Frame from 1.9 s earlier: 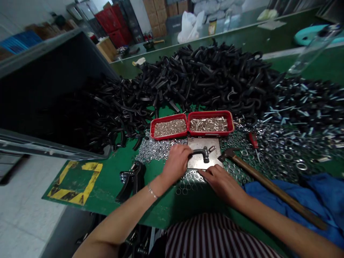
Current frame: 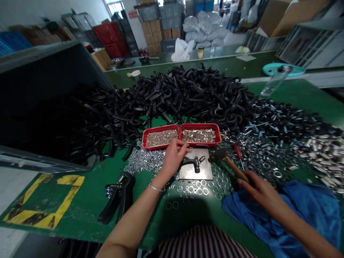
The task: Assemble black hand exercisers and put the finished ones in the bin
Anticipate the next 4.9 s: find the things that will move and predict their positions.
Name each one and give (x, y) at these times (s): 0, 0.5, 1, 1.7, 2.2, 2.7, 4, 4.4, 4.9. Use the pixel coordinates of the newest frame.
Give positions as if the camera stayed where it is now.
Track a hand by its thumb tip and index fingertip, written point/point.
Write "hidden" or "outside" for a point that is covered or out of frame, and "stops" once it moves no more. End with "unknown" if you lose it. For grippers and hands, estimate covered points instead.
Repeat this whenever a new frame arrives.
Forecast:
wooden-handled claw hammer: (242, 176) (236, 180) (235, 179) (234, 182) (231, 177) (229, 169) (251, 179) stops
black exerciser handle with metal fitting: (192, 162) (196, 163) (197, 163) (198, 163) (196, 164) (196, 161) (202, 173) (204, 165) (203, 159)
left hand: (186, 145)/(185, 144) (197, 155)/(194, 157) (199, 155)/(195, 158) (202, 176)/(200, 152) (203, 173)/(196, 147) (203, 173)/(192, 145) (201, 168)/(198, 156) (192, 148)/(189, 139) (172, 110)/(171, 111)
right hand: (239, 182)/(239, 179) (229, 178)/(230, 179) (229, 177)/(229, 177) (227, 177)/(227, 177) (231, 181)/(224, 167) (226, 175)/(219, 159) (208, 167)/(205, 166) (212, 160)/(210, 156) (210, 146)/(207, 149)

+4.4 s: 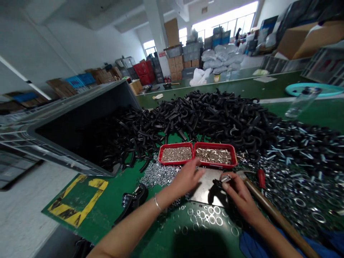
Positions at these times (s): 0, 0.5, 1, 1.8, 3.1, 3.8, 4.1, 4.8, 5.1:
black exerciser handle with metal fitting: (216, 188) (214, 184) (218, 194) (220, 202) (214, 207) (213, 212) (214, 218) (207, 200) (207, 200)
black hooked exerciser handle: hidden hidden (192, 170) (206, 181) (207, 182) (205, 187) (205, 192) (200, 187) (200, 187)
left hand: (203, 169)/(202, 159) (187, 129)/(186, 130) (197, 159)/(196, 159) (213, 182)/(212, 186) (214, 183)/(215, 182) (213, 191)/(212, 191) (216, 205)/(207, 192) (204, 152)/(204, 153) (205, 152)/(204, 153)
right hand: (225, 184)/(223, 179) (223, 168)/(220, 171) (218, 172)/(220, 176) (219, 179)/(222, 182) (230, 170)/(216, 166) (216, 189)/(216, 198) (215, 191)/(218, 202) (209, 155)/(211, 154) (210, 153)/(211, 153)

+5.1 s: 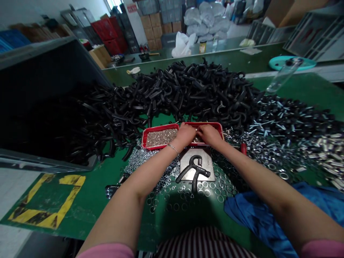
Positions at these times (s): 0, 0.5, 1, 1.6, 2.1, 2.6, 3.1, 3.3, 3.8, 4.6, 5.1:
wooden-handled claw hammer: (262, 185) (262, 185) (262, 185) (262, 185) (254, 175) (246, 173) (261, 201) (265, 201) (258, 203) (250, 200) (250, 200)
red-handled screwdriver: (244, 150) (244, 150) (244, 150) (244, 150) (244, 150) (244, 150) (244, 150) (244, 150) (244, 150) (256, 142) (206, 148)
black exerciser handle with metal fitting: (196, 177) (196, 177) (196, 178) (198, 178) (202, 172) (203, 172) (200, 172) (201, 171) (202, 172) (191, 169) (191, 168)
black hooked exerciser handle: (189, 167) (189, 167) (193, 160) (197, 160) (195, 159) (197, 160) (195, 160) (195, 160) (196, 161) (202, 168) (202, 168)
left hand: (192, 132)/(191, 133) (186, 139)/(187, 137) (195, 163)/(193, 165) (199, 167)/(197, 167) (200, 175)/(201, 165) (200, 175)/(200, 162) (200, 173)/(191, 153) (199, 173)/(190, 151) (200, 171)/(192, 151) (194, 172)/(193, 160) (195, 173)/(191, 160)
right hand: (198, 132)/(199, 133) (208, 150)/(206, 151) (203, 154)/(204, 157) (202, 157)/(204, 156) (237, 163)/(240, 162) (221, 161)/(221, 164) (228, 171)/(226, 175) (236, 176)/(236, 182) (228, 169)/(226, 177) (249, 146)/(254, 148) (201, 148)/(202, 149)

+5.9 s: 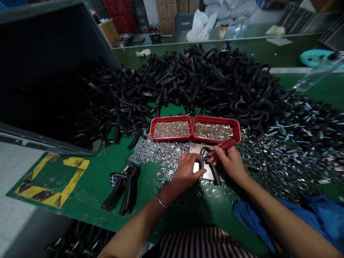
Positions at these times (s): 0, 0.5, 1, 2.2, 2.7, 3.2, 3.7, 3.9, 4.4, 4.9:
red-handled screwdriver: (223, 147) (234, 134) (225, 151) (223, 149) (222, 148) (205, 147) (225, 147) (224, 149) (239, 135) (248, 146)
left hand: (205, 171)/(202, 157) (205, 170)/(202, 156) (205, 170)/(201, 156) (205, 170)/(201, 156) (205, 170)/(201, 156) (205, 170)/(201, 157) (204, 170)/(202, 156) (204, 169)/(202, 156) (206, 172)/(203, 157) (163, 129)/(164, 132)
right hand: (216, 148)/(216, 150) (227, 133)/(221, 139) (217, 151)/(217, 153) (216, 152)/(215, 151) (216, 150)/(215, 150) (200, 152)/(202, 152) (220, 149)/(217, 149) (215, 153)/(215, 154) (241, 133)/(231, 142) (219, 140)/(217, 140)

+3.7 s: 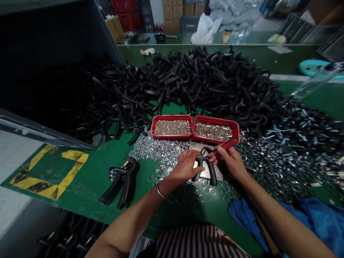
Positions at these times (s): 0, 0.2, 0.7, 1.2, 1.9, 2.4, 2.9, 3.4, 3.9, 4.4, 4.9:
wooden-handled claw hammer: (256, 215) (256, 215) (256, 215) (256, 215) (256, 215) (256, 215) (256, 215) (256, 215) (256, 215) (266, 201) (265, 194)
red-handled screwdriver: (225, 146) (224, 148) (239, 135) (247, 146) (255, 157) stops
left hand: (203, 168)/(202, 155) (203, 168)/(202, 155) (205, 170)/(202, 156) (165, 127)/(166, 129) (167, 126)/(168, 128) (199, 159)/(198, 160) (205, 160)/(203, 158) (193, 147)/(195, 144) (173, 127)/(173, 128) (173, 125)/(174, 126) (174, 118)/(173, 118)
right hand: (220, 148)/(217, 148) (215, 152)/(214, 153) (242, 133)/(231, 141) (219, 140)/(218, 140) (177, 125)/(175, 126) (226, 156)/(222, 155) (228, 169)/(226, 170) (207, 159)/(207, 160) (209, 161)/(204, 161) (253, 189)/(261, 194) (235, 167)/(233, 172)

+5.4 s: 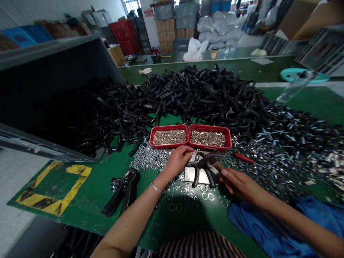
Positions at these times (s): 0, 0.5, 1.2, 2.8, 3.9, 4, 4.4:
wooden-handled claw hammer: (236, 189) (248, 191) (247, 183) hidden (268, 208) stops
black exerciser handle with metal fitting: (197, 172) (197, 171) (197, 172) (115, 192) hidden hidden hidden
black hooked exerciser handle: (207, 171) (208, 170) (208, 170) (124, 190) hidden hidden hidden
left hand: (192, 153)/(195, 152) (199, 151)/(199, 154) (199, 155)/(199, 154) (113, 196)/(108, 195) unknown
right hand: (221, 170)/(221, 182) (232, 171)/(226, 177) (229, 168)/(226, 172) unknown

